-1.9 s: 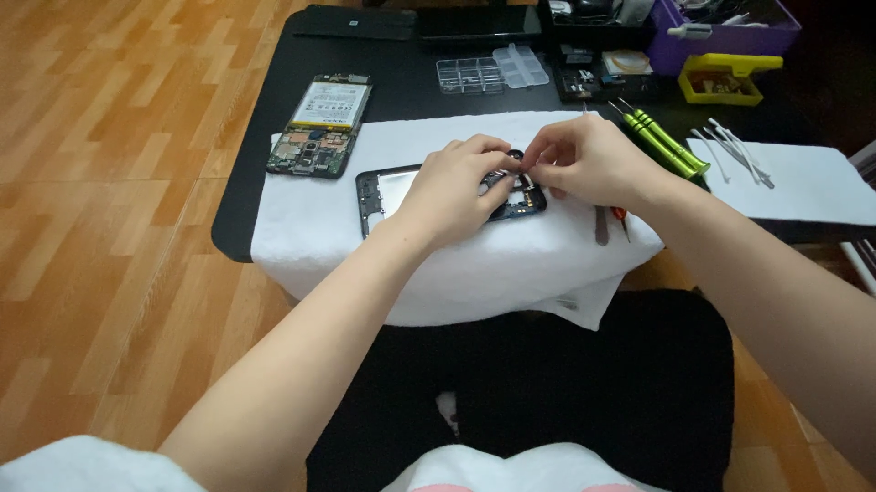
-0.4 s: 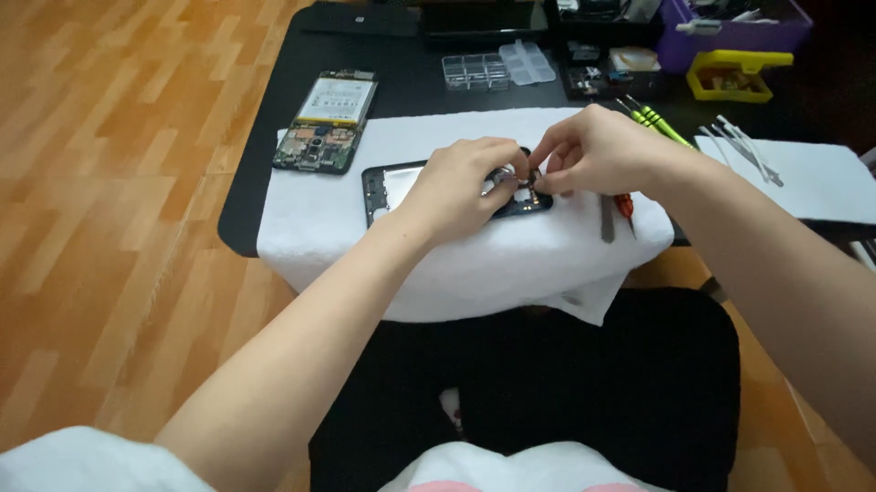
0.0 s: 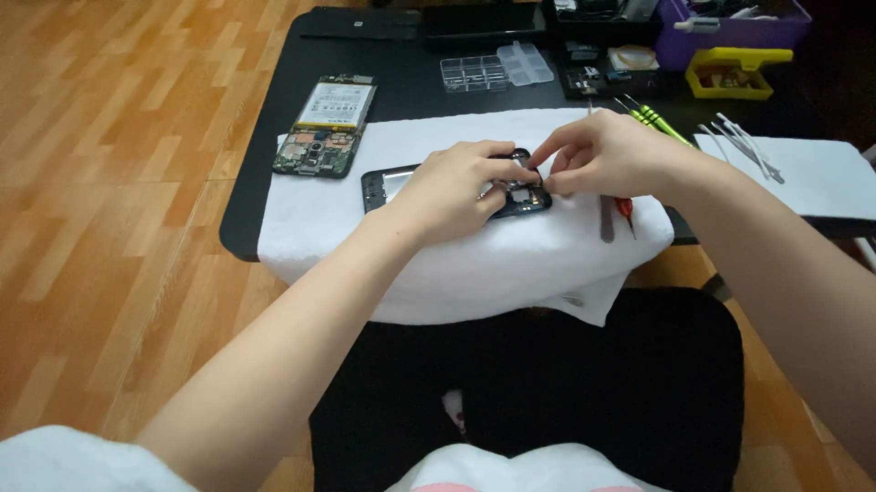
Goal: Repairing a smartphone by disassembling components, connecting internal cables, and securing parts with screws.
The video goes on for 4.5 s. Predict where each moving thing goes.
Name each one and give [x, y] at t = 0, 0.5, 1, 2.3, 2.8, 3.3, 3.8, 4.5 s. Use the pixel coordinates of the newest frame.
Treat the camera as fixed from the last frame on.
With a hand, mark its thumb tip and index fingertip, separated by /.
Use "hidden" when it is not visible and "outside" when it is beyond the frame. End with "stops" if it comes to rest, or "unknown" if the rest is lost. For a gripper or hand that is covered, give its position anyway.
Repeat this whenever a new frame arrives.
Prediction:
red precision screwdriver: [623, 204] [623, 204] [623, 204] [623, 204] [623, 204] [626, 128] [558, 22] [506, 43]
left hand: [498, 189]/[528, 181] [501, 187]/[510, 158] [501, 191]/[506, 164] [515, 180]/[526, 176] [541, 210]/[530, 183] [526, 217]/[534, 185] stops
right hand: [548, 191]/[533, 163] [543, 171]/[535, 164] [548, 178]/[541, 179] [564, 186]/[543, 190] [590, 177]/[615, 148] [612, 118]/[617, 135] [530, 19]/[557, 31] [497, 41]/[498, 49]

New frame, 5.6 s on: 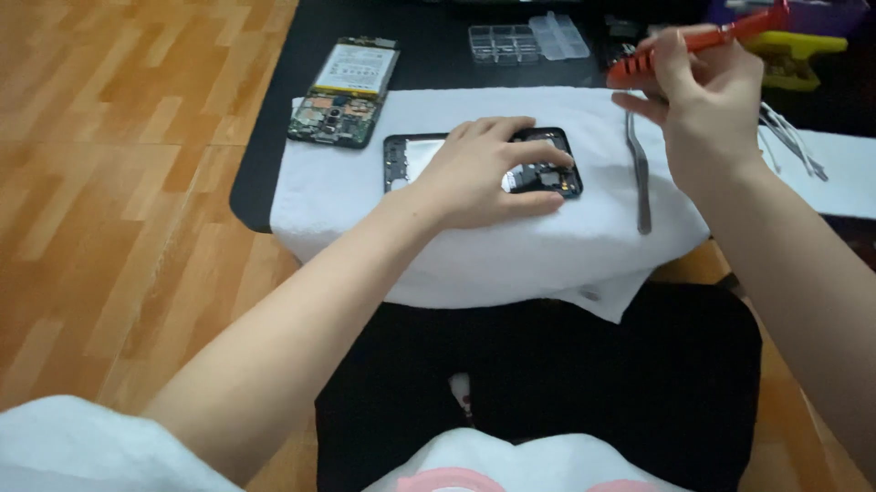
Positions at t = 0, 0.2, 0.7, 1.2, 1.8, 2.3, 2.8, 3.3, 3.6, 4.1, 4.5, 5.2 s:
red precision screwdriver: [688, 45] [709, 104] [661, 104] [647, 98] [648, 100] [650, 99] [660, 101] [679, 93] [668, 88] [647, 90] [642, 95] [635, 85]
right hand: [661, 32]/[647, 47] [663, 83]/[650, 96] [625, 84]/[621, 101] [622, 83]/[614, 101] [624, 84]/[615, 101] [623, 83]/[613, 102] [630, 78]/[619, 97] [631, 66]/[617, 97] [615, 64]/[608, 84] [597, 68]/[594, 89] [598, 70]/[595, 89] [588, 80]/[585, 101]

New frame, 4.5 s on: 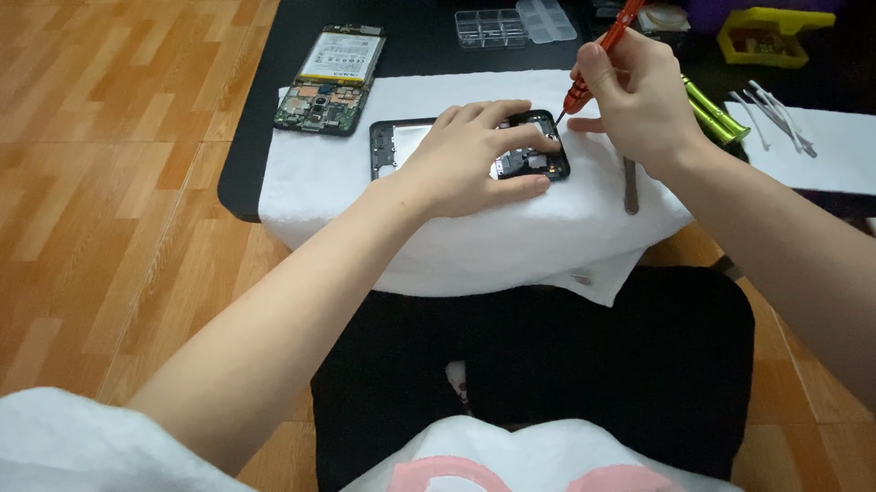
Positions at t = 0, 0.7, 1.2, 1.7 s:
red precision screwdriver: [602, 51] [595, 43] [588, 37] [593, 29]
right hand: [581, 47]/[580, 68] [572, 57]/[570, 80] [565, 64]/[568, 68] [566, 63]/outside

